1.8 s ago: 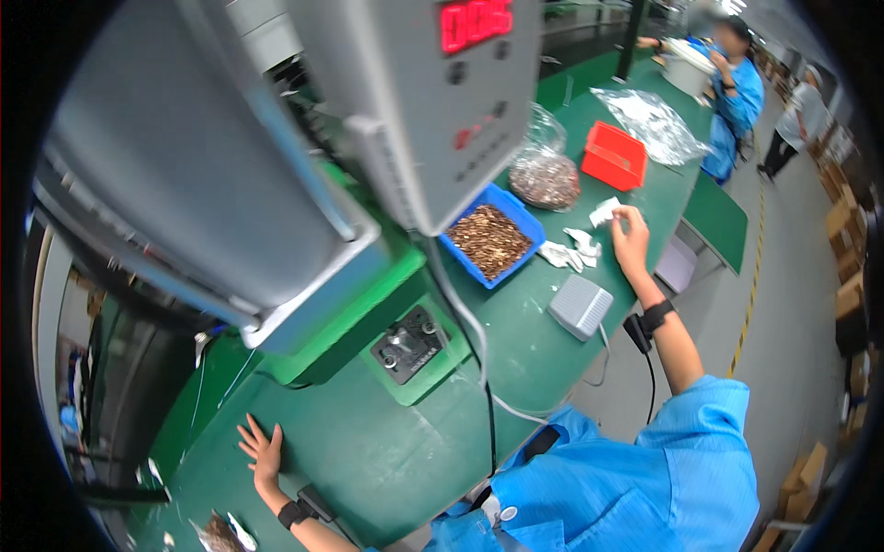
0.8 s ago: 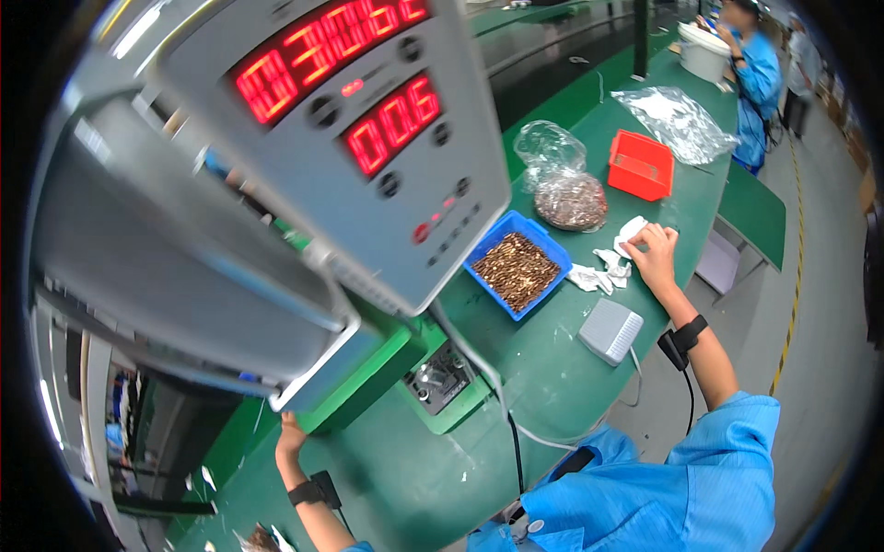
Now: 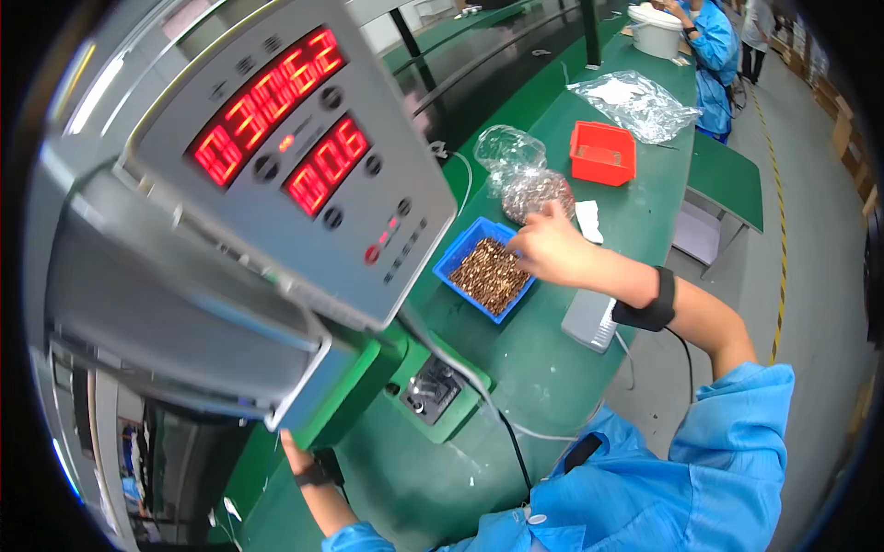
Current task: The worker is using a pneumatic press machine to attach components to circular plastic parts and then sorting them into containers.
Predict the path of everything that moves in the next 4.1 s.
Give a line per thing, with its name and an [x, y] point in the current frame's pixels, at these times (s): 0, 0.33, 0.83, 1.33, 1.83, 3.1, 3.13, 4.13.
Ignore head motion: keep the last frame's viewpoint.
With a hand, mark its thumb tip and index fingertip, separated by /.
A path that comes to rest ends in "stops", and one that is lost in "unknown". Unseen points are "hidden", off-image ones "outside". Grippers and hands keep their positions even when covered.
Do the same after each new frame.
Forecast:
white round plastic part with wire: hidden [326, 530] [377, 440] [396, 401] [401, 402] [408, 393] [408, 392] [275, 357]
left hand: [291, 402]/[279, 392] [322, 542]/[299, 522] [419, 434]/[382, 409] [438, 394]/[402, 370] [440, 394]/[408, 376] [400, 401]/[403, 391] [399, 401]/[403, 388] [274, 374]/[274, 367]
right hand: [525, 266]/[521, 254] [495, 274]/[495, 273] [506, 265]/[504, 267] [500, 275]/[504, 272] [459, 320]/[452, 307] [573, 314]/[577, 267] [573, 310]/[578, 264] [570, 302]/[573, 257]

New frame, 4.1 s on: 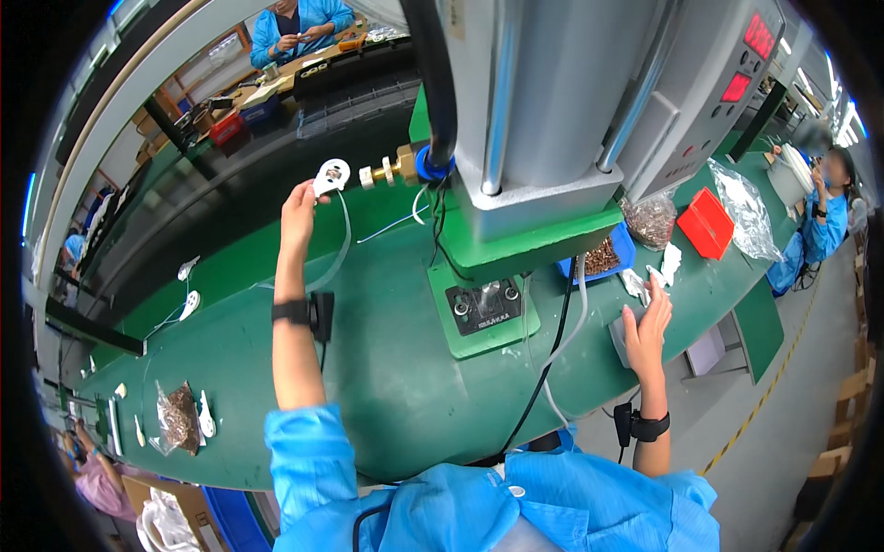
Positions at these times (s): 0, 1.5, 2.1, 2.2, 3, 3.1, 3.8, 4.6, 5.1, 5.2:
white round plastic part with wire: [331, 177] [384, 159] hidden hidden hidden hidden hidden hidden hidden hidden
white round plastic part with wire: hidden [330, 300] [401, 276] [464, 287] [488, 276] [490, 278] [491, 282] [488, 286] stops
left hand: [319, 190]/[321, 186] [337, 304]/[333, 285] [383, 263]/[390, 251] [434, 264]/[442, 253] [502, 297]/[483, 256] [499, 300]/[487, 251] [510, 301]/[494, 261] [506, 305]/[486, 268] [506, 308]/[483, 273] [509, 305]/[483, 287]
right hand: [628, 310]/[656, 278] [583, 231]/[585, 227] [590, 248]/[590, 236] [586, 254]/[584, 242] [584, 266]/[581, 258] [580, 263]/[577, 255] [523, 274]/[526, 259] [504, 280]/[499, 266] stops

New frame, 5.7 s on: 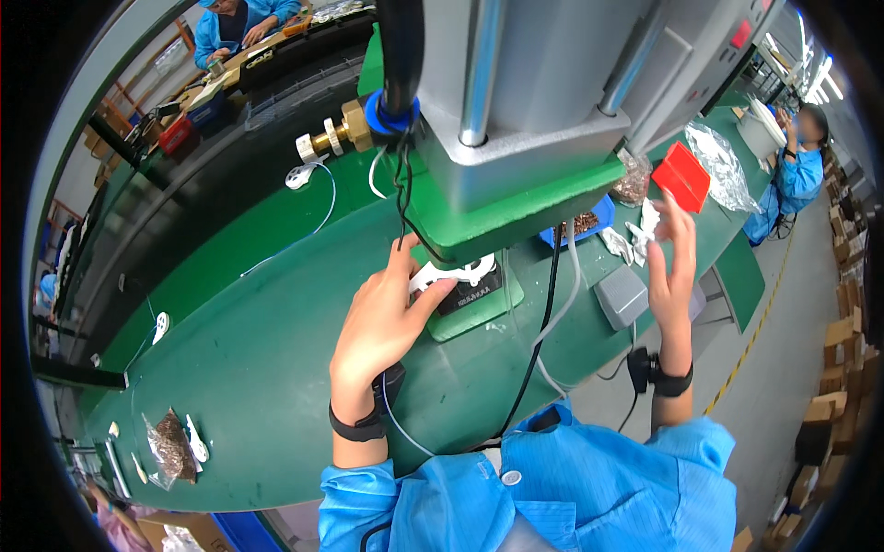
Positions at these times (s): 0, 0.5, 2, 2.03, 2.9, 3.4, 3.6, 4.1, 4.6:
white round plastic part with wire: [459, 272] [457, 268] [247, 176] [247, 176] [247, 176] [247, 176] hidden hidden hidden
white round plastic part with wire: [300, 175] [300, 175] [322, 133] [307, 140] [308, 301] [330, 253] [198, 225] [435, 274] [487, 259]
left hand: [453, 288]/[423, 251] [429, 277]/[431, 254] [341, 158]/[326, 136] [328, 168]/[313, 144] [340, 298]/[290, 284] [336, 241]/[335, 236] [167, 284]/[182, 236] [425, 290]/[390, 237] [483, 284]/[465, 238]
right hand: [629, 248]/[643, 204] [607, 262]/[621, 214] [600, 247]/[593, 209] [593, 241]/[586, 206] [574, 207]/[569, 195] [589, 204]/[581, 194] [609, 205]/[603, 194] [583, 216]/[583, 204] [545, 225]/[543, 210]

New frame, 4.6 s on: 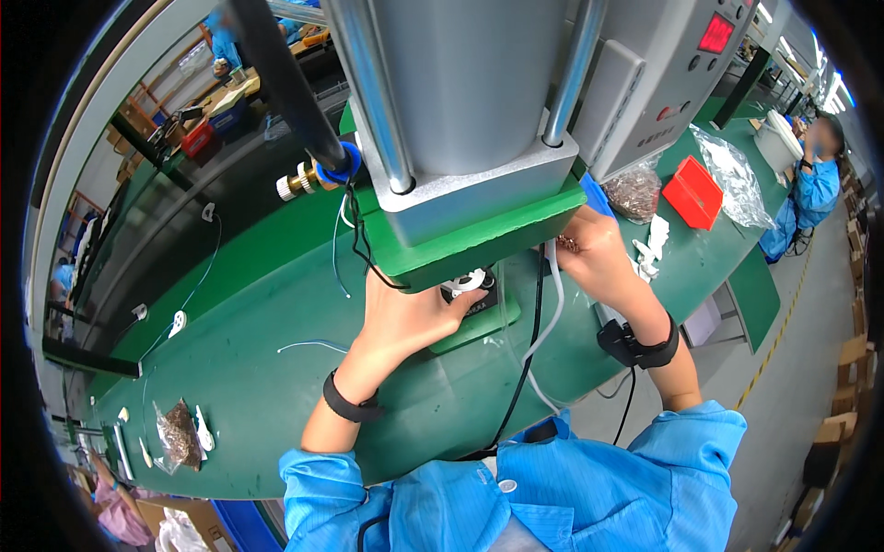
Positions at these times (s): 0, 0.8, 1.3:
white round plastic part with wire: [464, 282] [441, 289] [427, 293]
left hand: [477, 301]/[460, 256] [473, 306]/[433, 272] [452, 303]/[423, 262]
right hand: [537, 245]/[536, 230] [478, 277]/[462, 259] [543, 274]/[539, 235]

